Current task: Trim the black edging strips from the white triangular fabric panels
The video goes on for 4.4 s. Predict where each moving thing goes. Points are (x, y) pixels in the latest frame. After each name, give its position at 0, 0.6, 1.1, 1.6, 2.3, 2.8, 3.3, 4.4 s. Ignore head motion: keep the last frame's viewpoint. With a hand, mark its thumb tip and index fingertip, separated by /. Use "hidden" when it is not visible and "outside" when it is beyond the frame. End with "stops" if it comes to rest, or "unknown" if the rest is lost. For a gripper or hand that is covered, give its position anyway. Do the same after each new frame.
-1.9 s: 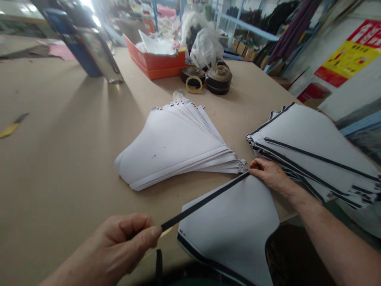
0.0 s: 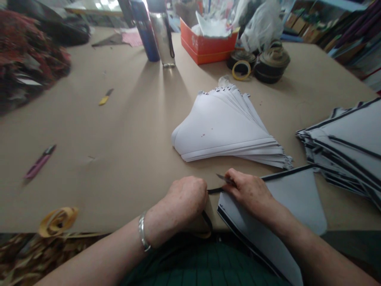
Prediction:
white triangular fabric panel: (283, 203) (285, 205) (282, 209) (286, 204) (265, 213) (270, 193) outside (355, 137)
white triangular fabric panel with dark spots: (213, 127) (213, 127) (213, 127) (213, 127) (213, 127) (213, 127) (213, 127) (212, 138)
black adhesive edging tape: (214, 191) (215, 190) (214, 191) (224, 184) (216, 175) hidden hidden (179, 152)
yellow-handled blade: (226, 180) (229, 188) (226, 195) (230, 192) (326, 177) (326, 185) outside hidden
left hand: (205, 201)/(198, 201) (204, 202)/(200, 200) (204, 205)/(200, 201) (222, 191)/(216, 202) (214, 181)/(209, 184) unknown
right hand: (226, 185)/(227, 184) (230, 192)/(225, 196) (225, 200)/(221, 184) (232, 197)/(228, 179) (320, 182)/(319, 183) (318, 185)/(313, 187) outside (248, 164)/(243, 168)

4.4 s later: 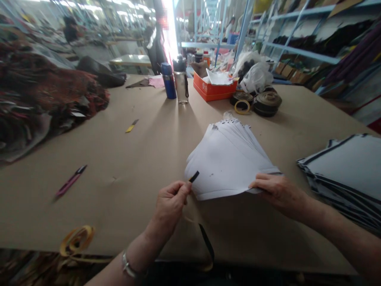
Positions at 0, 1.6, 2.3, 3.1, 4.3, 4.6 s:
white triangular fabric panel with dark spots: (221, 165) (228, 183) (228, 183) (228, 183) (225, 185) (224, 186)
black adhesive edging tape: (194, 177) (228, 237) (244, 224) (243, 223) (216, 224) (200, 227)
yellow-handled blade: hidden (250, 214) (305, 214) (299, 217) (265, 216) (264, 215)
left hand: (193, 186)/(193, 196) (223, 241)/(211, 256) (235, 232)/(215, 244) (225, 223)/(210, 232) (192, 228)/(178, 234) (167, 230)/(155, 241)
right hand: (255, 190)/(250, 194) (240, 224)/(232, 223) (289, 221)/(296, 227) (295, 222)/(295, 227) (265, 224)/(263, 224) (261, 222)/(259, 217)

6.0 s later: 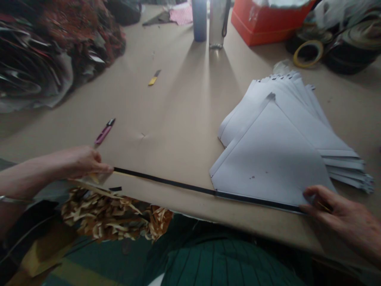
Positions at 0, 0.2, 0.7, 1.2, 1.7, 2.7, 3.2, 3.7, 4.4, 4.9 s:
white triangular fabric panel with dark spots: hidden (271, 159) (272, 161) (273, 163) (273, 163) (278, 163) (292, 159) (292, 159) (331, 216) (357, 253)
black adhesive edging tape: (167, 182) (164, 182) (160, 178) (202, 193) (209, 192) (222, 194) (224, 187) (225, 181) (253, 201) (285, 205)
yellow-handled blade: hidden (291, 199) (257, 195) (227, 192) (219, 192) (251, 195) (270, 197) outside outside outside
left hand: (113, 167)/(96, 176) (113, 167)/(96, 177) (114, 163)/(87, 172) (190, 193)/(183, 192) (207, 197)/(199, 200) (217, 198)/(211, 210) unknown

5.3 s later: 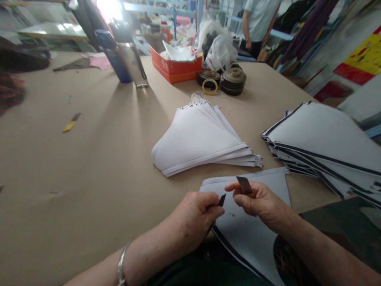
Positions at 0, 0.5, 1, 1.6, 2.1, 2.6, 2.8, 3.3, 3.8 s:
white triangular fabric panel with dark spots: (253, 226) (253, 226) (253, 226) (253, 226) (253, 226) (248, 202) (249, 202) (246, 202) (245, 203)
black adhesive edging tape: (221, 200) (225, 199) (243, 183) (239, 175) (239, 175) (238, 175) (238, 175) (229, 178) (221, 178)
yellow-handled blade: (245, 187) (242, 186) (277, 166) (288, 164) (288, 164) (286, 167) (277, 164) (269, 162) (267, 165)
left hand: (223, 212)/(209, 219) (219, 202)/(216, 214) (228, 197)/(219, 202) (217, 180)/(212, 186) (217, 179)/(213, 184) (216, 179)/(213, 185) (216, 179)/(213, 185) (207, 182)/(203, 187) (195, 183)/(190, 188)
right hand: (232, 196)/(225, 190) (230, 196)/(238, 202) (272, 168)/(275, 175) (285, 164)/(282, 167) (284, 165)/(282, 167) (288, 170)/(281, 168) (277, 166)/(272, 166) (264, 166)/(262, 165) (261, 170)/(260, 168)

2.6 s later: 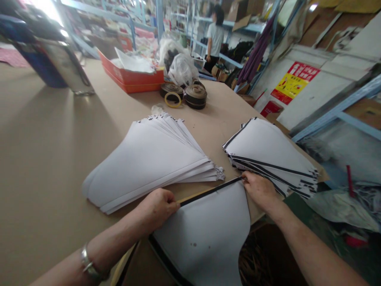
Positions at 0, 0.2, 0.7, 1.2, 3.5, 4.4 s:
white triangular fabric panel with dark spots: (208, 230) (207, 232) (205, 232) (204, 232) (192, 251) (201, 245)
black adhesive edging tape: (202, 195) (201, 195) (193, 200) (183, 203) (124, 224) (152, 220)
yellow-handled blade: (244, 178) (236, 177) (230, 175) (229, 179) hidden (169, 236)
left hand: (177, 205)/(173, 214) (177, 205)/(173, 214) (166, 212)/(160, 220) (150, 218)/(142, 227) outside (149, 224)/(146, 228)
right hand: (246, 181)/(241, 179) (236, 179)/(232, 180) (226, 180)/(225, 179) (224, 185)/(223, 182) (161, 206)/(163, 207) (164, 224)/(159, 208)

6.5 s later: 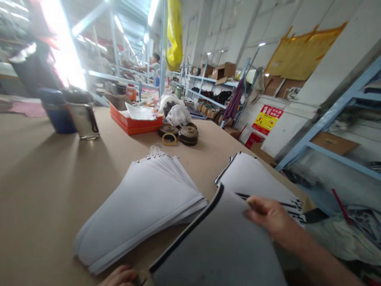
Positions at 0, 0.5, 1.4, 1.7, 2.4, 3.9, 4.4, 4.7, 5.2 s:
white triangular fabric panel with dark spots: (223, 250) (252, 174) (239, 185) stops
white triangular fabric panel: (140, 207) (140, 207) (138, 208) (138, 208) (143, 226) (153, 249) stops
black adhesive edging tape: hidden hidden (141, 281) (133, 275) hidden outside outside (190, 285) outside
yellow-handled blade: (254, 207) (260, 142) hidden hidden hidden outside (236, 245) (234, 243) (231, 246)
right hand: (244, 213)/(243, 212) (251, 148)/(250, 149) (179, 213)/(177, 216) (179, 217)/(178, 215) (191, 232)/(187, 242) outside (227, 258)/(232, 263) (229, 253)/(233, 260) (228, 254)/(231, 262)

